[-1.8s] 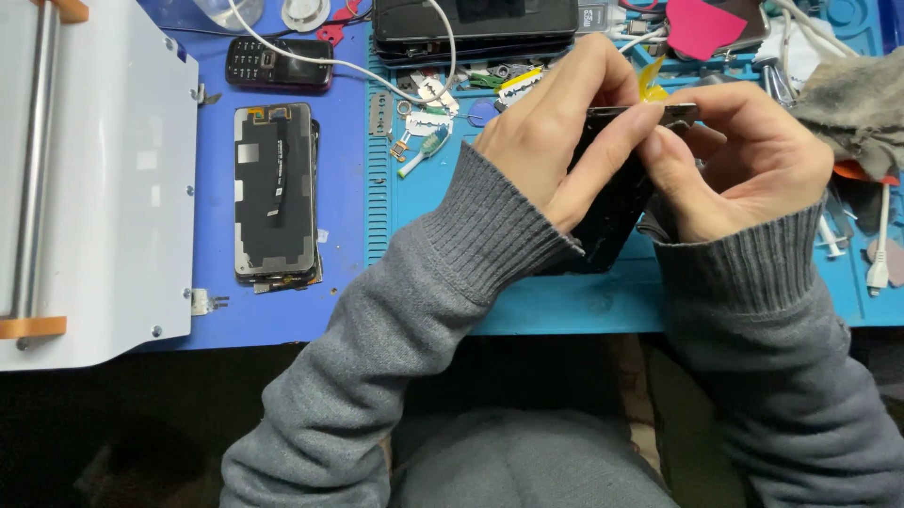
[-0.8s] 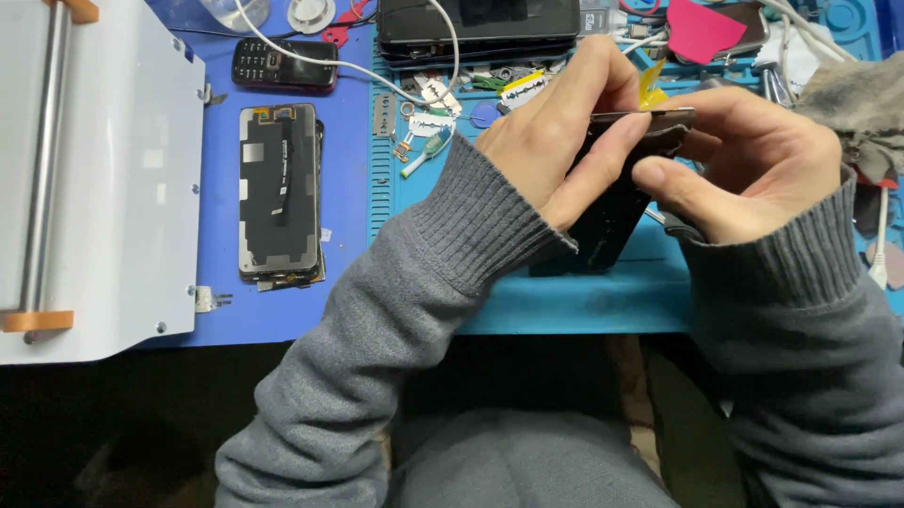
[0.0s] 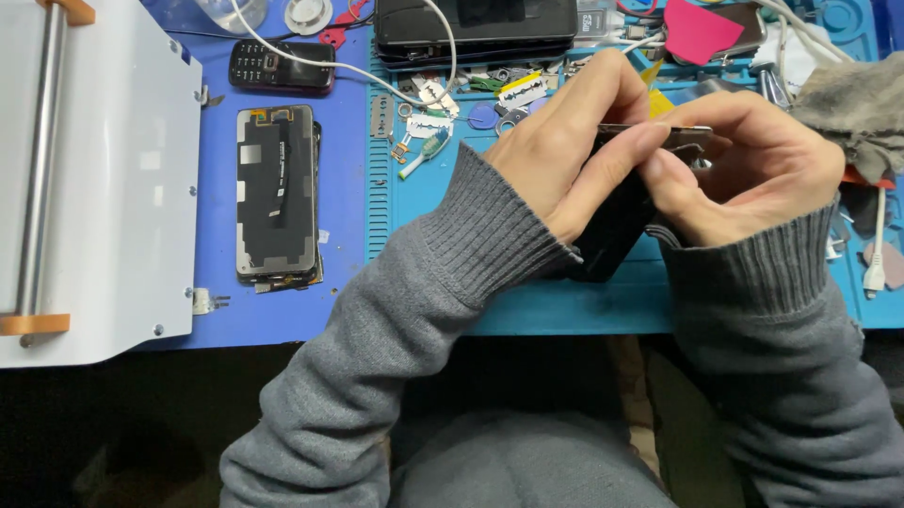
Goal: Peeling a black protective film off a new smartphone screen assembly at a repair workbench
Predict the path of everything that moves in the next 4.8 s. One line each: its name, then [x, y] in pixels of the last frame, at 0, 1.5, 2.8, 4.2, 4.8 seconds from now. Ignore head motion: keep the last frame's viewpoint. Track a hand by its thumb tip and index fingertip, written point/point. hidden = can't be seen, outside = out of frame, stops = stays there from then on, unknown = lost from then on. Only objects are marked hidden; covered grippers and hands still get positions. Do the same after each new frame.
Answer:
left hand: [653, 130]/[626, 134] [641, 135]/[611, 133] [614, 142]/[598, 133] [604, 146]/[598, 131] [616, 134]/[594, 141]
right hand: [646, 146]/[659, 127] [630, 153]/[650, 127] [619, 138]/[633, 129] [634, 170]/[641, 121] [609, 159]/[639, 131]

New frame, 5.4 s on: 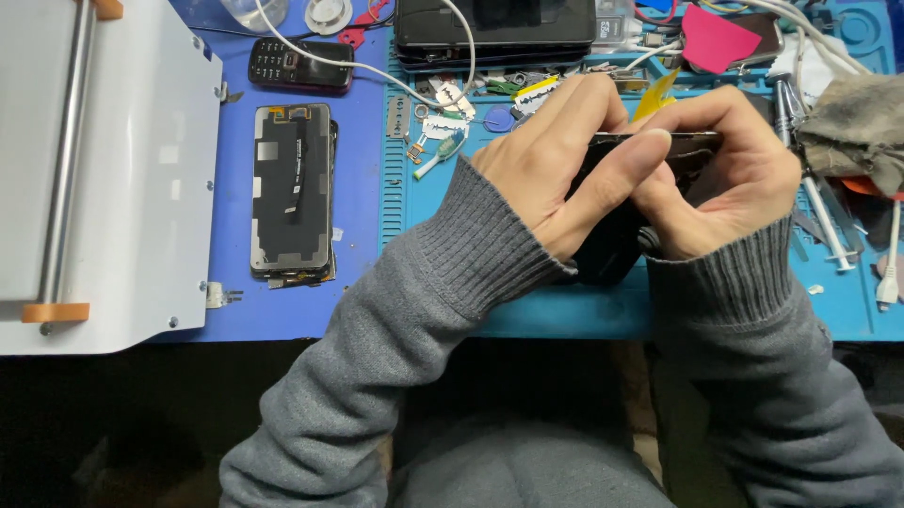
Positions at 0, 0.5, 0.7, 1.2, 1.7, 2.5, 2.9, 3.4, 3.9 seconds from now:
left hand: [645, 141]/[613, 147] [617, 155]/[614, 139] [618, 170]/[617, 139] [624, 145]/[611, 145] [615, 180]/[606, 133] [606, 171]/[604, 144] [622, 138]/[601, 151] [607, 163]/[616, 145] [626, 143]/[611, 161]
right hand: [635, 150]/[653, 136] [655, 169]/[660, 129] [635, 135]/[658, 135] [624, 161]/[655, 133] [633, 141]/[655, 133] [621, 139]/[643, 138] [621, 154]/[652, 135] [634, 138]/[645, 144] [622, 177]/[649, 145]

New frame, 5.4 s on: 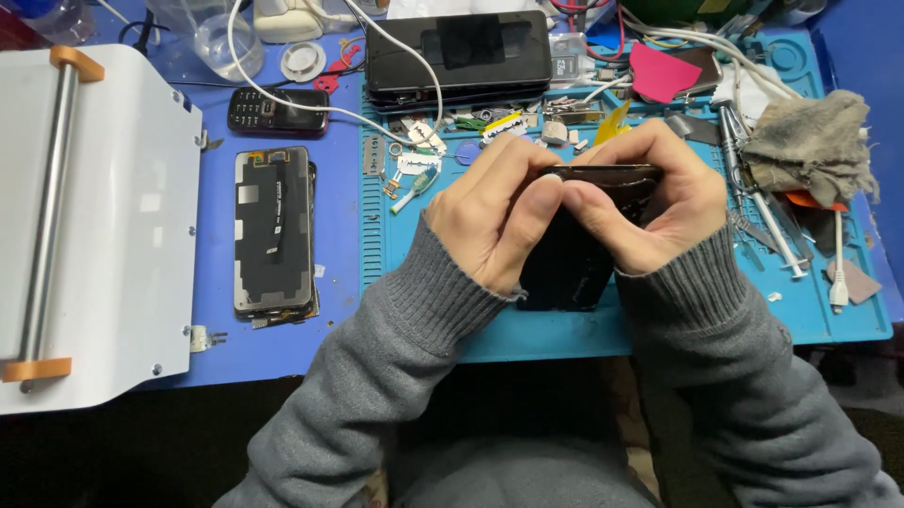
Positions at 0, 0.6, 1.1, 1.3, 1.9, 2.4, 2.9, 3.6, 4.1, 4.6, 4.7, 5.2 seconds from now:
black smartphone screen assembly: [579, 237] [572, 233] [571, 228] [574, 227] [568, 229] stops
left hand: [548, 179]/[559, 177] [536, 184]/[558, 168] [546, 170]/[555, 169] [546, 182]/[564, 160] [543, 167]/[553, 164] [535, 162]/[547, 183] [533, 187]/[556, 182] [536, 193]/[549, 201] [534, 171]/[553, 166] [542, 161]/[557, 170] [536, 164]/[548, 164] [533, 160]/[538, 187]
right hand: [570, 182]/[590, 167] [566, 170]/[588, 161] [564, 186]/[582, 150] [574, 158]/[585, 145] [558, 190]/[579, 150] [549, 175]/[575, 148] [557, 162]/[573, 150] [553, 164]/[570, 150] [562, 179]/[574, 142] [554, 176]/[573, 141] [552, 187]/[577, 130] [561, 167]/[577, 137]

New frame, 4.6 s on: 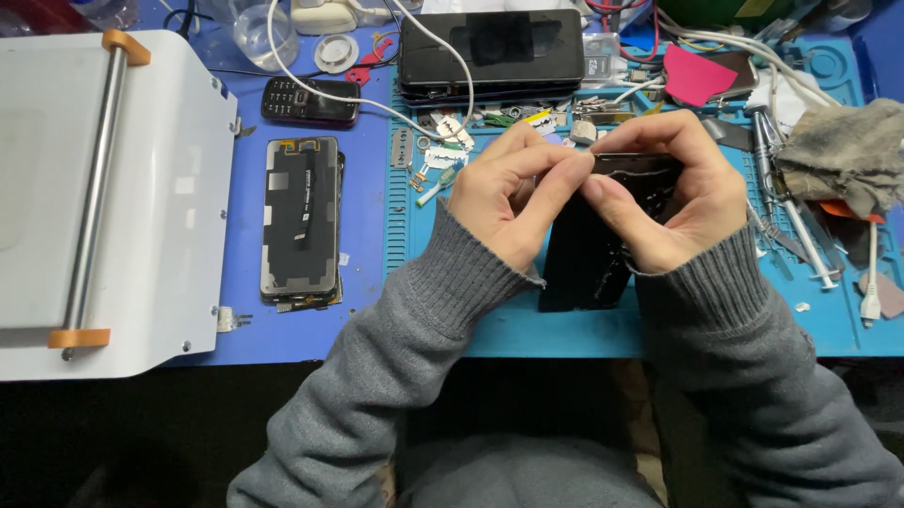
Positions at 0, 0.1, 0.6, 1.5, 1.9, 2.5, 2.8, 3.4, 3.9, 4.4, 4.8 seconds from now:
left hand: [581, 163]/[594, 172] [574, 165]/[585, 166] [572, 161]/[574, 189] [577, 182]/[584, 179] [569, 183]/[570, 190] [571, 182]/[572, 196] [571, 187]/[571, 199] [566, 185]/[564, 196] [562, 170]/[561, 196] [568, 185]/[581, 176] [571, 164]/[580, 172]

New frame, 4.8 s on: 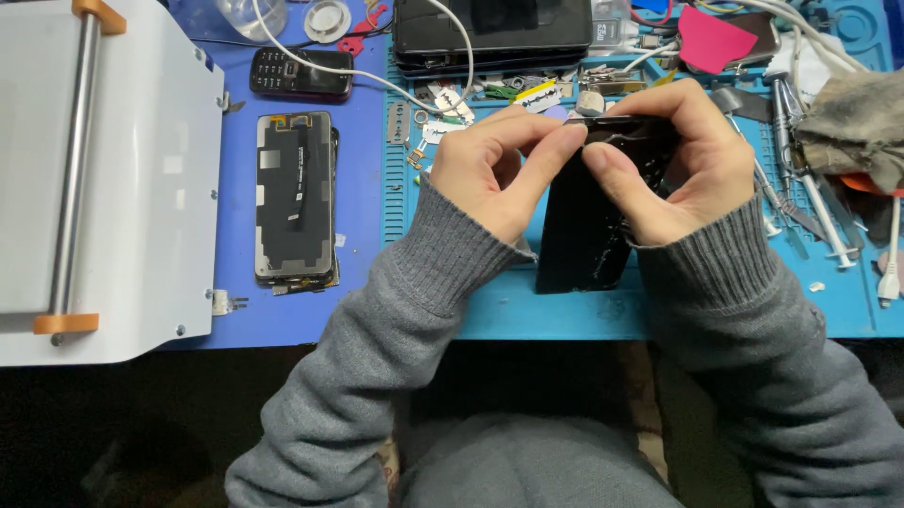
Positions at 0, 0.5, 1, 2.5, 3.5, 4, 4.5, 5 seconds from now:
left hand: [575, 136]/[585, 145] [579, 140]/[584, 158] [582, 155]/[587, 152] [607, 150]/[576, 161] [603, 156]/[583, 157] [609, 141]/[593, 142] [608, 135]/[609, 141] [615, 148]/[600, 136]
right hand: [595, 146]/[615, 117] [603, 134]/[615, 118] [610, 137]/[614, 117] [625, 166]/[637, 135] [662, 133]/[652, 133] [639, 147]/[639, 117] [648, 135]/[642, 119] [671, 120]/[666, 132]

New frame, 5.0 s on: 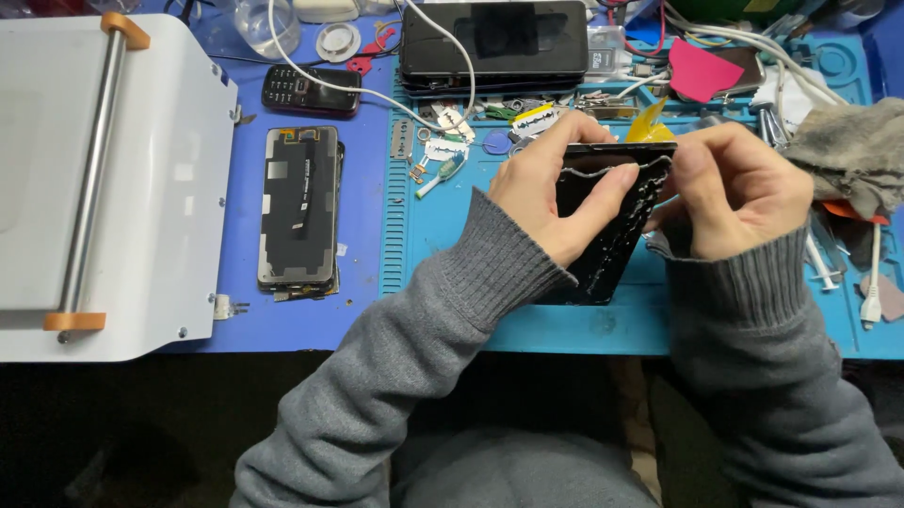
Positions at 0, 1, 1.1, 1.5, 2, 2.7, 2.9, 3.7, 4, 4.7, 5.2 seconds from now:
left hand: [626, 171]/[610, 159] [642, 153]/[627, 157] [641, 143]/[624, 159] [637, 166]/[625, 159] [632, 163]/[614, 159] [632, 167]/[621, 160] [631, 163]/[616, 155] [632, 166]/[620, 149] [641, 173]/[620, 150] [649, 173]/[621, 154] [639, 174]/[619, 157]
right hand: [674, 147]/[668, 157] [661, 152]/[659, 151] [657, 161]/[655, 146] [678, 145]/[672, 166] [662, 168]/[668, 149] [655, 174]/[657, 152] [649, 179]/[648, 152] [651, 172]/[644, 151] [653, 154]/[647, 131] [656, 160]/[652, 138] [663, 157]/[654, 136]

